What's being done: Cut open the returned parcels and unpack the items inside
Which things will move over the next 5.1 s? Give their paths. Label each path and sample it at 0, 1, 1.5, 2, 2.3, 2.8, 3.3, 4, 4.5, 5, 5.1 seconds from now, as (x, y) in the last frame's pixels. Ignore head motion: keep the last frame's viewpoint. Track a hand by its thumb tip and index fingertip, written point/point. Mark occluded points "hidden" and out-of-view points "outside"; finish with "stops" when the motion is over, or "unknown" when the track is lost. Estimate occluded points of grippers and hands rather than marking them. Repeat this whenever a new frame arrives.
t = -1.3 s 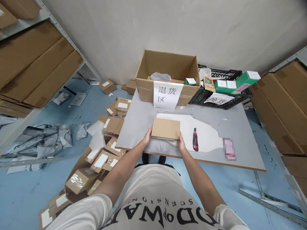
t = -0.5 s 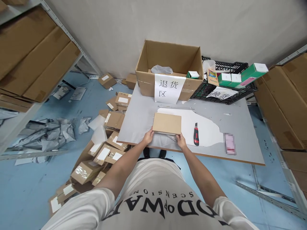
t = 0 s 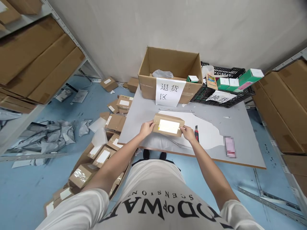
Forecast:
red and black utility knife: (197, 135) (197, 135) (197, 135) (197, 135) (197, 133) (171, 121) (167, 120) (172, 123) (188, 125) (196, 128) (196, 128)
left hand: (154, 124)/(155, 120) (155, 124)/(154, 123) (155, 125)/(153, 121) (168, 142)/(169, 130) (168, 143)/(169, 131) stops

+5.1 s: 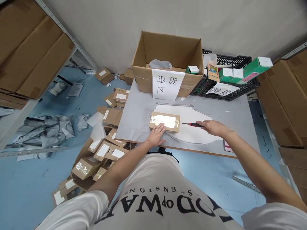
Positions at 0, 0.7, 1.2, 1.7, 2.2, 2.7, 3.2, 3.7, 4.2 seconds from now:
red and black utility knife: (195, 125) (169, 119) (165, 119) (167, 119) (182, 121) (191, 124) (197, 124) (188, 130) (187, 132)
left hand: (166, 141)/(166, 127) (165, 141)/(166, 127) (165, 141)/(166, 127) (165, 142)/(166, 127) (166, 141)/(166, 127) (166, 141)/(166, 126) (162, 132)/(164, 121) (157, 132)/(157, 112) (159, 130)/(159, 112)
right hand: (202, 127)/(196, 123) (174, 122)/(168, 117) (167, 121)/(162, 117) (170, 122)/(165, 119) (186, 124)/(181, 121) (196, 127)/(190, 123) (200, 129)/(198, 122) (190, 133)/(188, 128) (189, 132)/(186, 129)

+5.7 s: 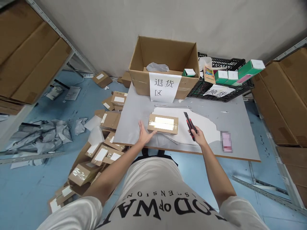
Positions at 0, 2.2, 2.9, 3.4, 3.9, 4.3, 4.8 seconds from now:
red and black utility knife: (190, 125) (181, 123) (174, 110) (183, 124) (178, 133) (179, 139) (179, 137)
left hand: (156, 132)/(145, 122) (144, 132)/(152, 134) (143, 133)/(158, 132) (144, 121)/(152, 123) (153, 121)/(147, 115) (154, 134)/(146, 114) (153, 132)/(146, 113)
right hand: (192, 129)/(190, 127) (180, 126)/(179, 124) (174, 109)/(174, 109) (185, 125)/(183, 125) (179, 135)/(177, 134) (180, 140)/(178, 138) (180, 137)/(178, 136)

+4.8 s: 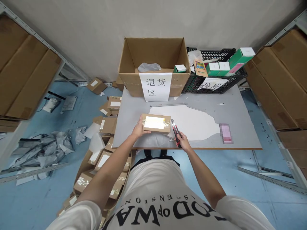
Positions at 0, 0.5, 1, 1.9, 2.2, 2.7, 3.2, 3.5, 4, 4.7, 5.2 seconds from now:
red and black utility knife: (177, 134) (180, 134) (177, 132) (179, 140) (179, 143) (182, 138) (177, 134) (176, 133) (177, 134) (175, 136) (179, 139)
left hand: (151, 132)/(141, 115) (152, 133)/(147, 114) stops
right hand: (177, 134)/(176, 134) (180, 135)/(179, 134) (178, 135)/(177, 135) (181, 143)/(180, 144) (182, 145)/(180, 145) (184, 139)/(183, 139) (180, 135)/(179, 135) (179, 135)/(178, 135) (180, 136)/(178, 136) (178, 138)/(176, 138) (184, 141)/(182, 141)

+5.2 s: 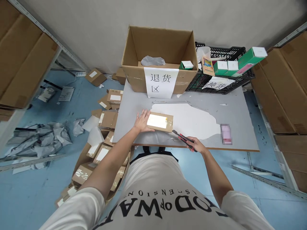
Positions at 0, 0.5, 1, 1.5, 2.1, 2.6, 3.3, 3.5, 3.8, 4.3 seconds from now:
red and black utility knife: (185, 140) (183, 131) (181, 125) (182, 124) (166, 143) stops
left hand: (154, 131)/(150, 111) (155, 131)/(149, 112) (155, 133)/(149, 112) (154, 133)/(148, 112) (158, 137)/(157, 123) (160, 142)/(156, 126) (158, 144)/(156, 127) unknown

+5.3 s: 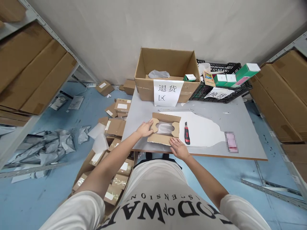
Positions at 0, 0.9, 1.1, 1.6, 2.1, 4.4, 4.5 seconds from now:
left hand: (152, 130)/(154, 121) (148, 126)/(151, 125) (146, 127)/(147, 127) (149, 125)/(147, 123) (157, 134)/(158, 133) (158, 142)/(156, 138) (159, 141)/(156, 138)
right hand: (172, 147)/(168, 141) (182, 132)/(180, 128) (183, 133)/(183, 130) (184, 130)/(190, 122) (168, 132)/(165, 128) unknown

